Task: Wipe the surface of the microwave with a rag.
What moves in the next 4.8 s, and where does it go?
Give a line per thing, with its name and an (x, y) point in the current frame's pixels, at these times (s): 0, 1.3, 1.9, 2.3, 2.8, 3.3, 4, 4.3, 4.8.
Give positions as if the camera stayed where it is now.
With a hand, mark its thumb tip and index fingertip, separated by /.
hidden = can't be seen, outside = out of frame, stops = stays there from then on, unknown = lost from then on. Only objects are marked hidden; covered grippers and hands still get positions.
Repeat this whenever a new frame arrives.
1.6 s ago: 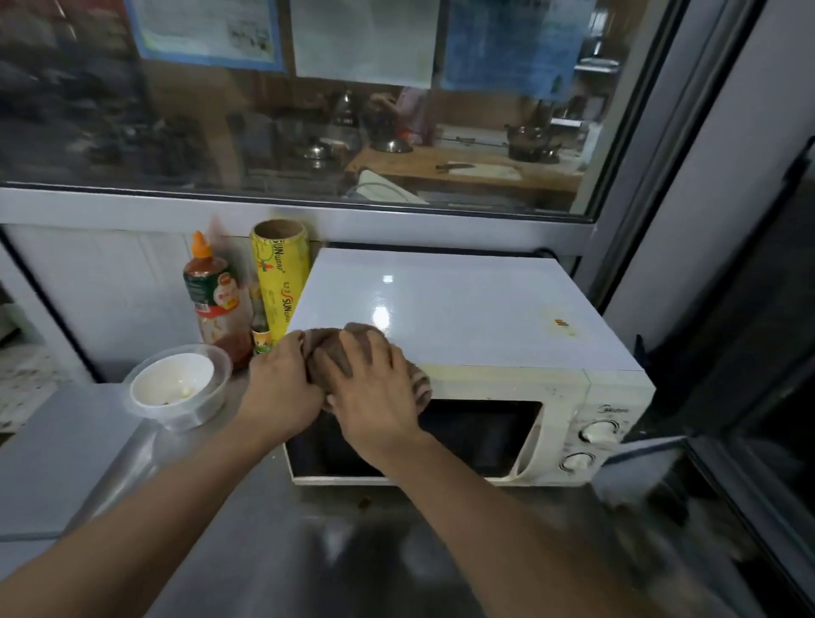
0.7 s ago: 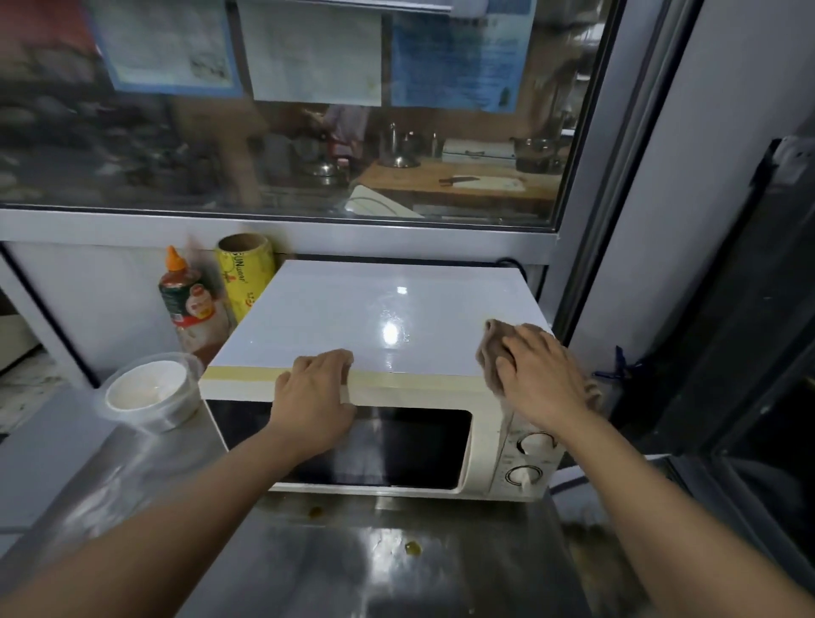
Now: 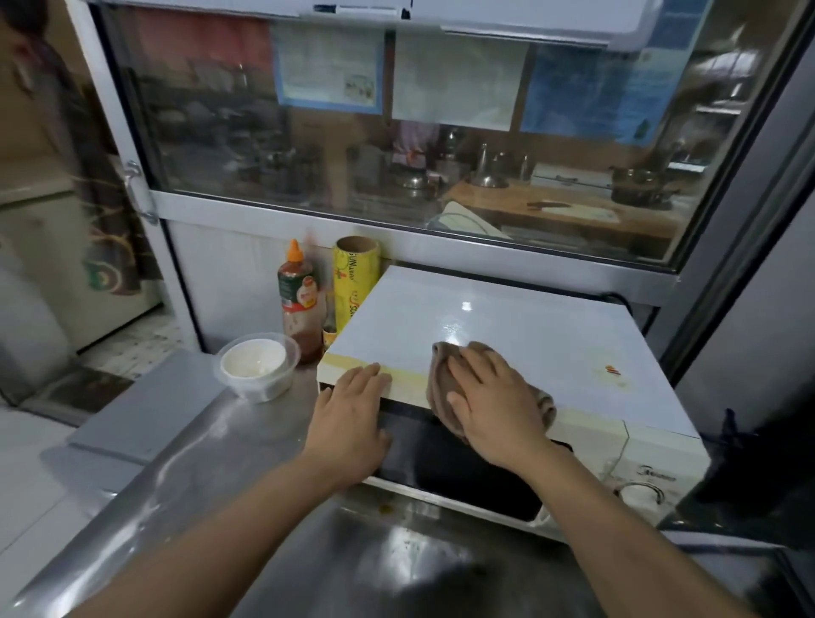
brown cloth rag: (474, 387) (539, 436) (656, 425) (624, 400) (613, 348) (594, 313) (540, 300) (463, 308) (424, 290)
left hand: (387, 422)/(389, 364) (509, 382)/(475, 340) (621, 438)/(603, 414) (557, 363)/(556, 336) (492, 305)/(486, 284) (490, 302)/(485, 286) (423, 307)/(419, 293) (419, 305)/(419, 287) (392, 302)/(391, 284)
right hand: (451, 390)/(450, 353) (586, 451)/(597, 415) (695, 366)/(699, 366) (639, 349)/(645, 329) (601, 352)/(605, 317) (589, 304)/(587, 289) (543, 304)/(533, 279) (470, 317)/(452, 289) (433, 295)/(417, 274)

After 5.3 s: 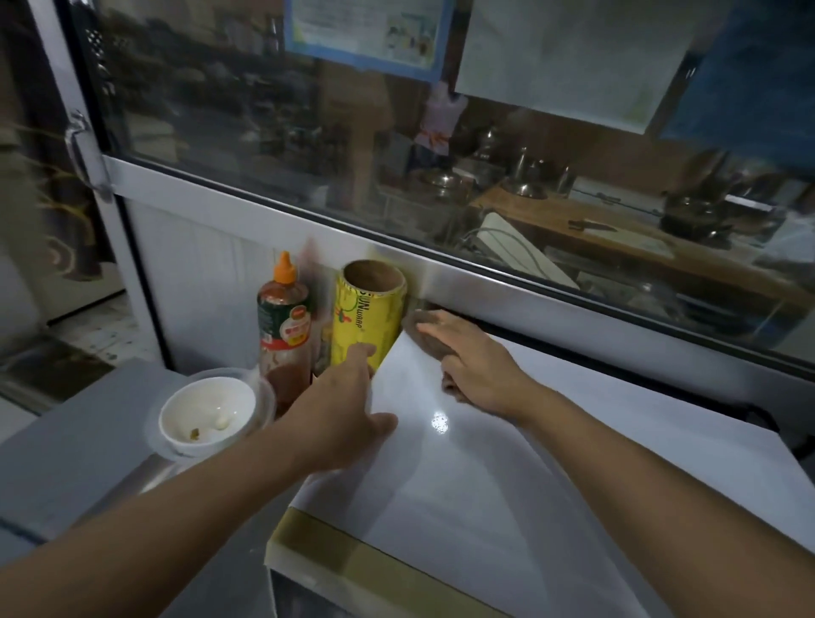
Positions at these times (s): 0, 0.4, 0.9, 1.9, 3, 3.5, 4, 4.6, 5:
brown cloth rag: (429, 339) (433, 325) (352, 434) (441, 444) (764, 597) (812, 524) outside outside outside
left hand: (401, 409)/(377, 338) (393, 413)/(365, 340) (351, 464)/(327, 398) (343, 482)/(354, 407) (582, 603)/(590, 554) outside/(651, 570) outside/(606, 583) outside/(534, 568) (342, 559)/(379, 522)
right hand: (445, 354)/(415, 325) (442, 328)/(418, 306) (375, 437)/(321, 421) (469, 467)/(425, 411) outside/(741, 553) outside/(801, 476) outside outside/(670, 601) outside

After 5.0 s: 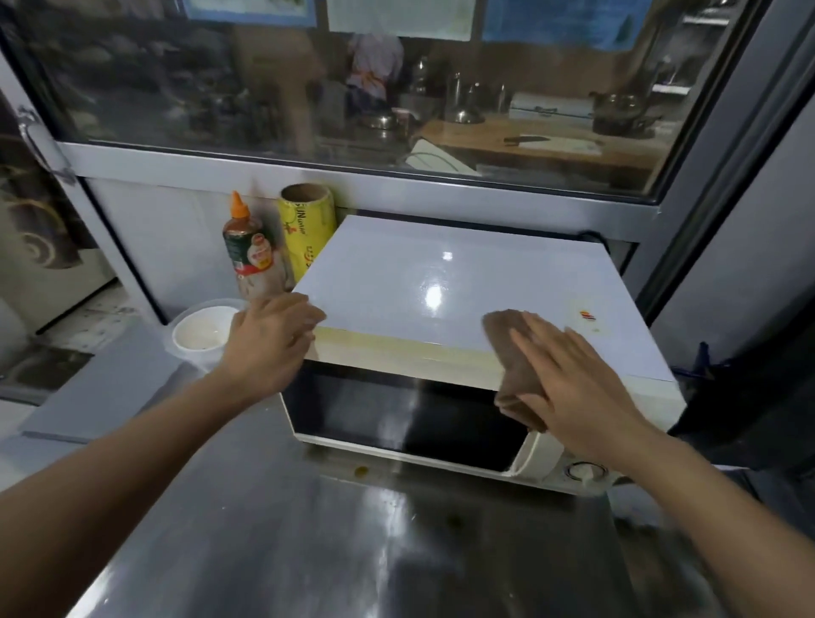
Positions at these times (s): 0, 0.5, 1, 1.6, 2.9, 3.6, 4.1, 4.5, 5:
brown cloth rag: (514, 363) (371, 339) (256, 330) (356, 338) (670, 389) (564, 385) (542, 461) (562, 408) (542, 466)
left hand: (304, 329)/(324, 314) (276, 330)/(293, 297) (222, 341)/(234, 304) (285, 349)/(306, 309) (460, 402)/(473, 356) (442, 398)/(469, 354) (443, 392)/(468, 350) (441, 400)/(468, 353) (445, 394)/(466, 353)
right hand: (508, 392)/(509, 323) (367, 374)/(376, 312) (248, 340)/(253, 317) (348, 361)/(359, 310) (648, 414)/(696, 372) (529, 407)/(570, 380) (510, 454)/(546, 454) (516, 409)/(571, 402) (509, 451)/(546, 464)

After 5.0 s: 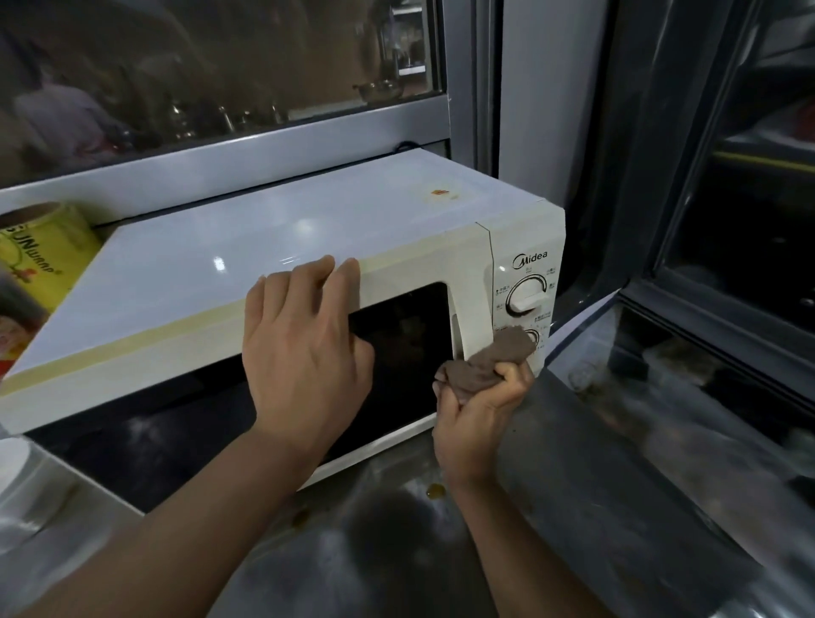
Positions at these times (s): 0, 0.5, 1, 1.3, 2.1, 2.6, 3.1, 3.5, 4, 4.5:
brown cloth rag: (484, 362) (467, 409) (464, 362) (460, 379) (539, 356) (538, 272) (508, 259) (552, 327) (519, 335) (514, 331)
left hand: (341, 339)/(337, 276) (344, 341)/(338, 273) (348, 343)/(342, 276) (348, 343)/(342, 280) (362, 338)/(346, 272) (402, 320)/(406, 257) stops
right hand: (446, 372)/(487, 354) (454, 416)/(478, 402) (460, 404)/(465, 362) (452, 402)/(466, 367) (525, 382)/(550, 340) (526, 278)/(559, 256) (510, 299)/(513, 256) (544, 332)/(557, 311) (524, 361)/(521, 331) (513, 372)/(505, 335)

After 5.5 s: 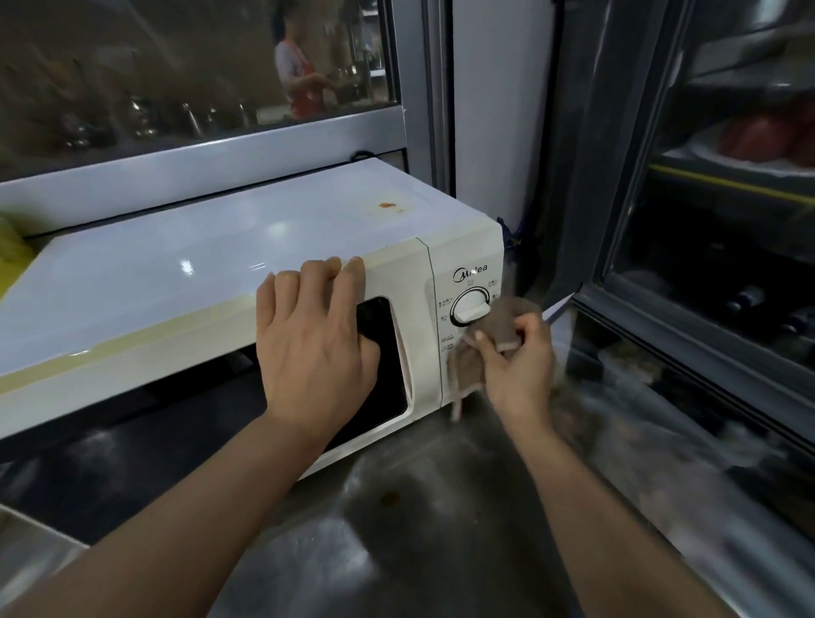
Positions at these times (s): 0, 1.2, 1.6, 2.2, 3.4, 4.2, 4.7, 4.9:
brown cloth rag: (486, 339) (480, 394) (414, 434) (430, 388) (390, 442) (179, 547) (88, 607) (184, 557)
left hand: (347, 334)/(342, 271) (354, 337)/(346, 269) (323, 348)/(333, 251) (204, 413)/(193, 321) (126, 425)/(105, 321) outside/(4, 378) outside outside
right hand: (478, 331)/(498, 325) (486, 390)/(501, 374) (426, 424)/(432, 414) (416, 384)/(452, 368) (377, 425)/(411, 420) (205, 527)/(192, 520) (110, 608)/(82, 603) (184, 578)/(187, 535)

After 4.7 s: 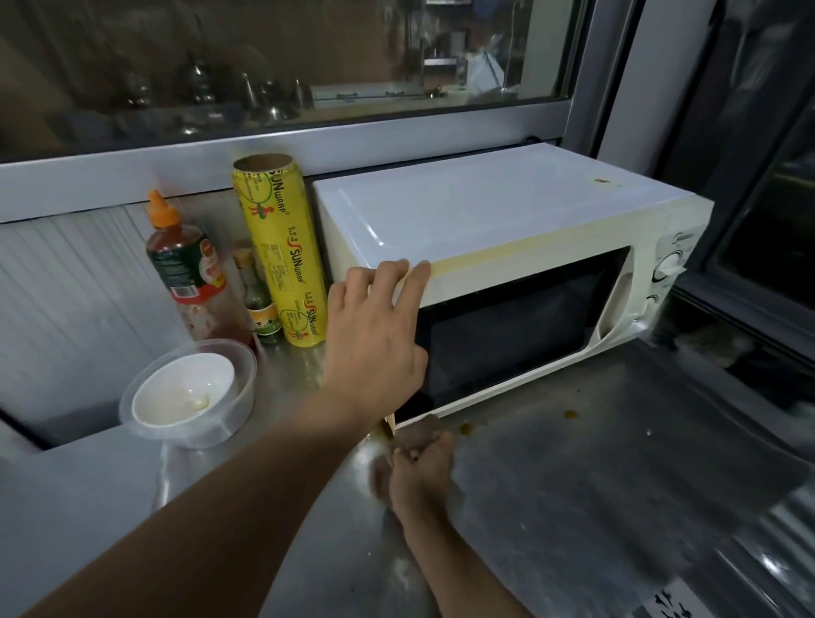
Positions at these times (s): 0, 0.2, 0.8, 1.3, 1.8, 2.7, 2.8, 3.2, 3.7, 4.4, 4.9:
brown cloth rag: (405, 449) (473, 421) (540, 407) (470, 447) (599, 350) (593, 278) (593, 281) (463, 322) (411, 344) (433, 355) (593, 300)
left hand: (404, 350)/(411, 273) (402, 353)/(409, 272) (409, 346)/(410, 272) (410, 348)/(410, 274) (409, 344)/(415, 265) (414, 316)/(413, 265) (418, 315)/(415, 262) (361, 347)/(394, 279) (339, 348)/(389, 277) (358, 347)/(389, 278) (372, 333)/(391, 277)
right hand: (408, 455)/(415, 441) (471, 437)/(478, 405) (546, 426)/(538, 383) (480, 449)/(456, 433) (611, 376)/(604, 342) (561, 318)/(610, 256) (561, 313)/(615, 253) (421, 368)/(463, 302) (400, 375)/(400, 329) (426, 373)/(425, 343) (606, 303)/(606, 276)

